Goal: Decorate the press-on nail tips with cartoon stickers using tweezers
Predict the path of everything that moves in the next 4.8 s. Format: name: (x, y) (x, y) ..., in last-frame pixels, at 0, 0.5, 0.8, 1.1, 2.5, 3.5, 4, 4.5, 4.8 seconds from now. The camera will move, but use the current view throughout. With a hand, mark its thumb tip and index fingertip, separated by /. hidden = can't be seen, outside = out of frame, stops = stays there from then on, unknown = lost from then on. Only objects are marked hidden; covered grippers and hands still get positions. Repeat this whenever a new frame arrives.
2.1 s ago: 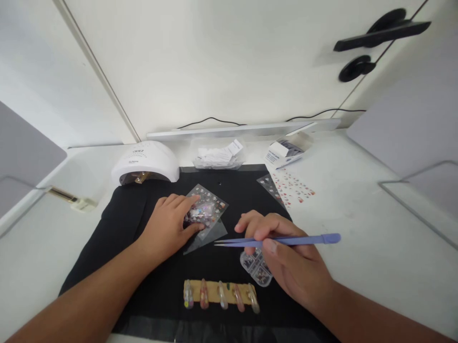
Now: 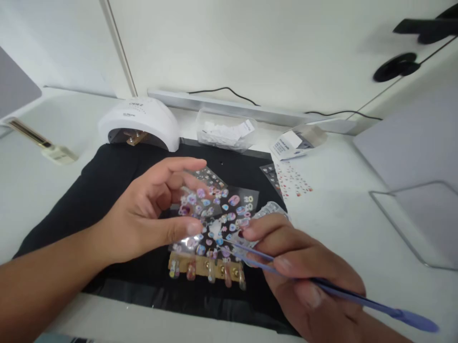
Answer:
purple tweezers: (322, 284) (324, 297) (316, 286) (331, 284) (317, 280) (313, 277) (315, 278) (316, 281) (318, 285)
clear sheet of pastel cartoon stickers: (215, 225) (213, 223) (208, 227) (229, 199) (214, 223) (213, 228) stops
left hand: (203, 226)/(209, 164) (198, 218)/(213, 176) (195, 218)/(204, 157) (205, 232)/(209, 183) (221, 241)/(230, 231) (216, 246)/(228, 247) (217, 241)/(225, 251) (215, 243)/(222, 256) (213, 241)/(220, 262)
right hand: (302, 294)/(274, 273) (305, 303)/(272, 280) (292, 291)/(265, 274) (308, 284)/(285, 267) (308, 286)/(280, 269) (300, 283)/(280, 272) (300, 282)/(282, 274) (298, 281)/(276, 273) (323, 283)/(284, 277)

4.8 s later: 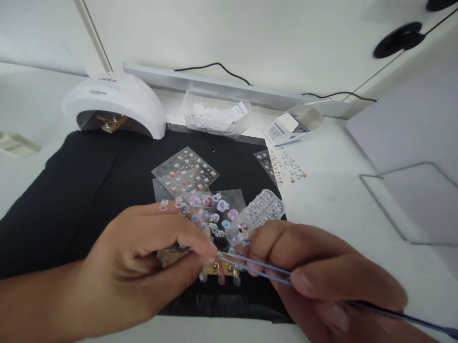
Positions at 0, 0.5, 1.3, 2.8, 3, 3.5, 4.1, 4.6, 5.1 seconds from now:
purple tweezers: (343, 300) hidden hidden hidden hidden (338, 297) (335, 284) hidden outside
clear sheet of pastel cartoon stickers: (205, 227) (207, 228) (207, 236) (205, 236) (205, 236) (204, 236) (202, 224) (181, 186) (182, 193)
left hand: (205, 241)/(213, 269) (208, 246)/(221, 236) (209, 248)/(228, 253) (208, 250)/(216, 260) (207, 251)/(213, 266) (209, 247)/(214, 261) (205, 246)/(214, 228) (175, 186)/(171, 163) (180, 277)/(196, 245)

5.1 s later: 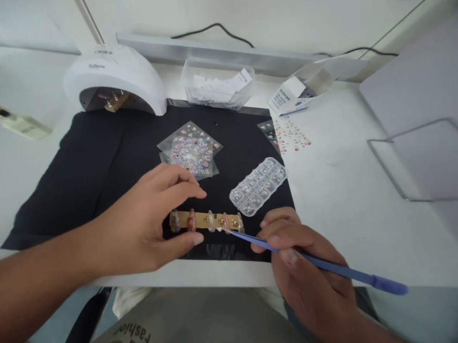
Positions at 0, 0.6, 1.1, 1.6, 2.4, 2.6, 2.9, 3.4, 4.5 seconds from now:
purple tweezers: (311, 259) (296, 256) (293, 255) (291, 255) (291, 253) (291, 251) (292, 254) (292, 253) (288, 252)
left hand: (195, 226)/(207, 200) (207, 233)/(213, 214) (208, 224)/(213, 215) (206, 222)/(213, 216) stops
right hand: (281, 245)/(267, 248) (275, 248)/(261, 243) (274, 243)/(260, 243) (270, 246)/(257, 247) (270, 244)/(257, 244) (274, 242)/(260, 243) (274, 244)/(261, 243) (272, 242)/(258, 241) (269, 240)/(256, 240)

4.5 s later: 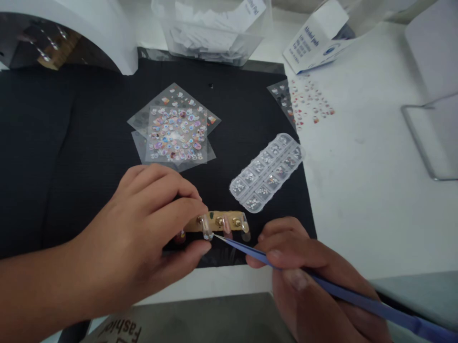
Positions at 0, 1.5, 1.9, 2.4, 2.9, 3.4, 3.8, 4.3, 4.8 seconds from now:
purple tweezers: (323, 284) (323, 290) (320, 292) (319, 290) (321, 289) (344, 295) (372, 313) hidden hidden
left hand: (198, 226)/(205, 223) (200, 228)/(206, 221) (200, 228)/(206, 220) (200, 228)/(206, 223) (198, 230)/(204, 224) (201, 232)/(203, 223) (201, 228)/(207, 217) (156, 185)/(163, 141) (182, 153)/(168, 109)
right hand: (288, 255)/(271, 262) (287, 263)/(270, 269) (281, 263)/(264, 273) (283, 265)/(268, 274) (281, 263)/(270, 272) (305, 261)/(288, 267) (324, 269)/(316, 274) unknown

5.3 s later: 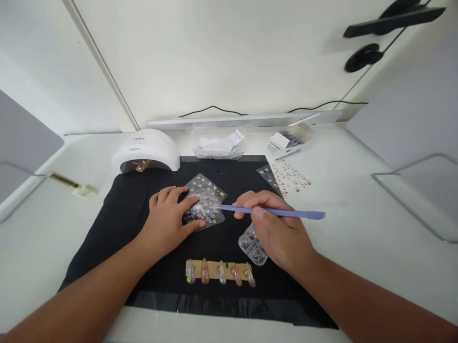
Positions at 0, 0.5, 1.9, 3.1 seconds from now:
purple tweezers: (270, 212) (254, 217) (281, 258) (273, 268)
clear sheet of pastel cartoon stickers: (204, 212) (205, 208) (207, 236) (206, 246)
left hand: (197, 218)/(197, 199) (201, 221)/(198, 188) (202, 253)/(199, 222) (199, 250)/(200, 236)
right hand: (251, 205)/(245, 207) (236, 214)/(226, 213) (268, 263)/(247, 252) (261, 272)/(234, 264)

